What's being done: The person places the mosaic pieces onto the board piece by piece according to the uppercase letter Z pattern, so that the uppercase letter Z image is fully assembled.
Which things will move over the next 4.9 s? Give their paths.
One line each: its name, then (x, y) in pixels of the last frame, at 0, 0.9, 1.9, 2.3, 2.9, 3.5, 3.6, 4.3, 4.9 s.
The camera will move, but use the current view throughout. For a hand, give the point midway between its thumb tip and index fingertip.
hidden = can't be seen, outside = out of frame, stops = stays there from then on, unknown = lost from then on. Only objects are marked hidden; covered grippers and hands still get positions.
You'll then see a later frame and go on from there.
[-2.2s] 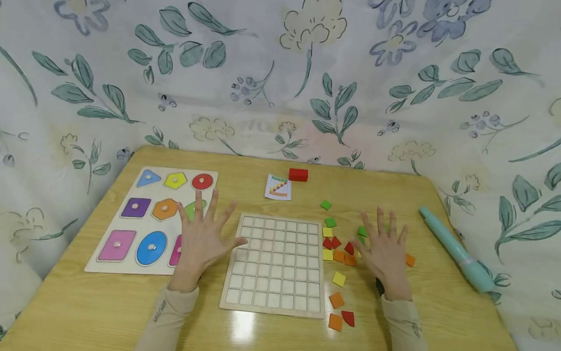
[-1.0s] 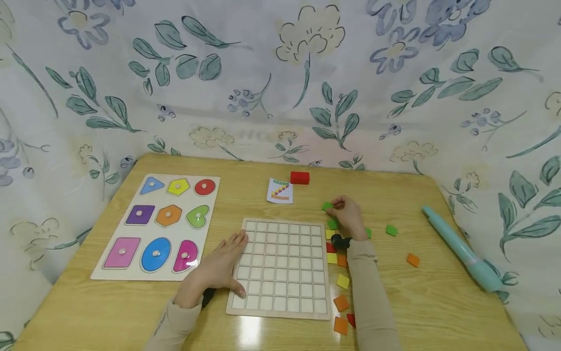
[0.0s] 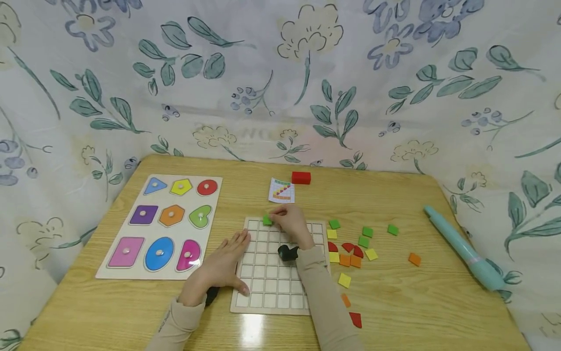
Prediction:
green square tile: (334, 224) hidden (338, 225) (328, 217) (278, 226) stops
green square tile: (393, 229) (393, 229) (393, 229) (393, 229) (393, 229) (393, 229) (393, 229) (386, 226) (380, 224)
right hand: (265, 215) (306, 208) (331, 225) (325, 217) (275, 223) (271, 224) (278, 220) (384, 219) (370, 224)

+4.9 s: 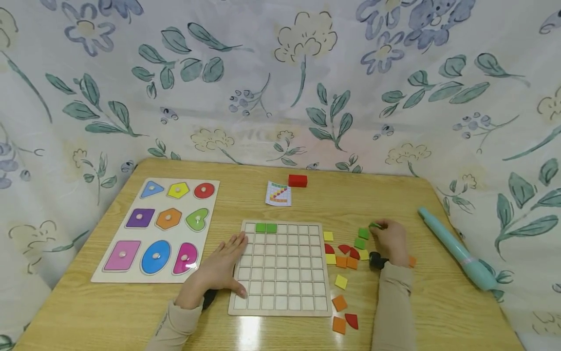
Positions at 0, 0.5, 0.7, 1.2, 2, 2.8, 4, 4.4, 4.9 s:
green square tile: (375, 225) (287, 225) (281, 228) stops
green square tile: (364, 233) (364, 233) (364, 233) (364, 233) (363, 233) (298, 226) (293, 229) stops
green square tile: (359, 243) (359, 243) (359, 243) (359, 243) (359, 243) (359, 243) (359, 243) (361, 244) (329, 226)
right hand: (364, 225) (283, 223) (275, 225) (296, 214) (356, 233) (293, 222) (356, 241) (355, 244) (326, 223)

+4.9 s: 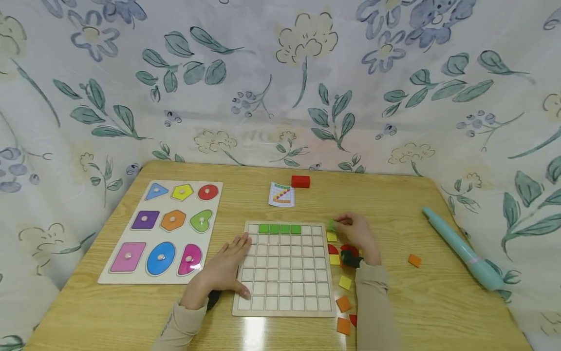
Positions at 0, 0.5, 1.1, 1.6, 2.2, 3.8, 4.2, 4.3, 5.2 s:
green square tile: (332, 226) (305, 230) stops
yellow square tile: (364, 254) (364, 254) (365, 251) (365, 248) (358, 238) (297, 239) stops
yellow square tile: (331, 236) (331, 236) (331, 236) (331, 236) (331, 236) (331, 236) (336, 233) (334, 233) (286, 248)
right hand: (329, 223) (299, 228) (322, 220) (357, 245) (354, 237) (328, 236) (331, 235) (331, 232) (281, 245)

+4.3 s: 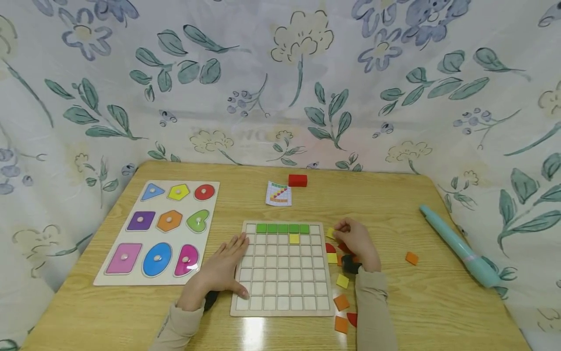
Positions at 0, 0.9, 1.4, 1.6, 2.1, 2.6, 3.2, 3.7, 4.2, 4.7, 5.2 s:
yellow square tile: (331, 232) (283, 248) stops
yellow square tile: (332, 258) (332, 258) (332, 258) (332, 258) (332, 258) (333, 260) (304, 247) (271, 262) stops
right hand: (328, 232) (278, 245) (283, 239) (301, 230) (331, 254) (326, 261) (297, 247) (265, 262) (288, 250) (342, 274) (341, 281)

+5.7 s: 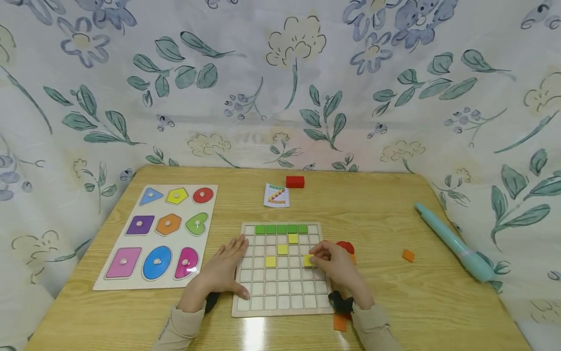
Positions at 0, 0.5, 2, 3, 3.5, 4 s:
yellow square tile: (309, 260) (257, 276) stops
red quarter-circle tile: (328, 245) (328, 245) (330, 243) (302, 238) stops
red quarter-circle tile: (342, 245) (342, 245) hidden hidden (340, 241) (335, 234)
right hand: (304, 259) (253, 275) (322, 246) (302, 233) (335, 243) (327, 235)

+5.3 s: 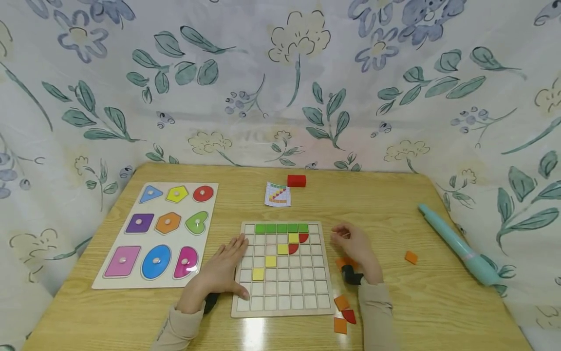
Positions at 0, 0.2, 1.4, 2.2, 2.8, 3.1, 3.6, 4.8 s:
red quarter-circle tile: hidden (352, 245) (289, 259) (281, 259) stops
red quarter-circle tile: (349, 316) (349, 316) (349, 316) (349, 316) (349, 316) (349, 316) (348, 314) (348, 277)
right hand: (326, 235) (345, 245) (283, 256) (283, 249) (327, 244) (347, 262) (344, 312) (339, 274)

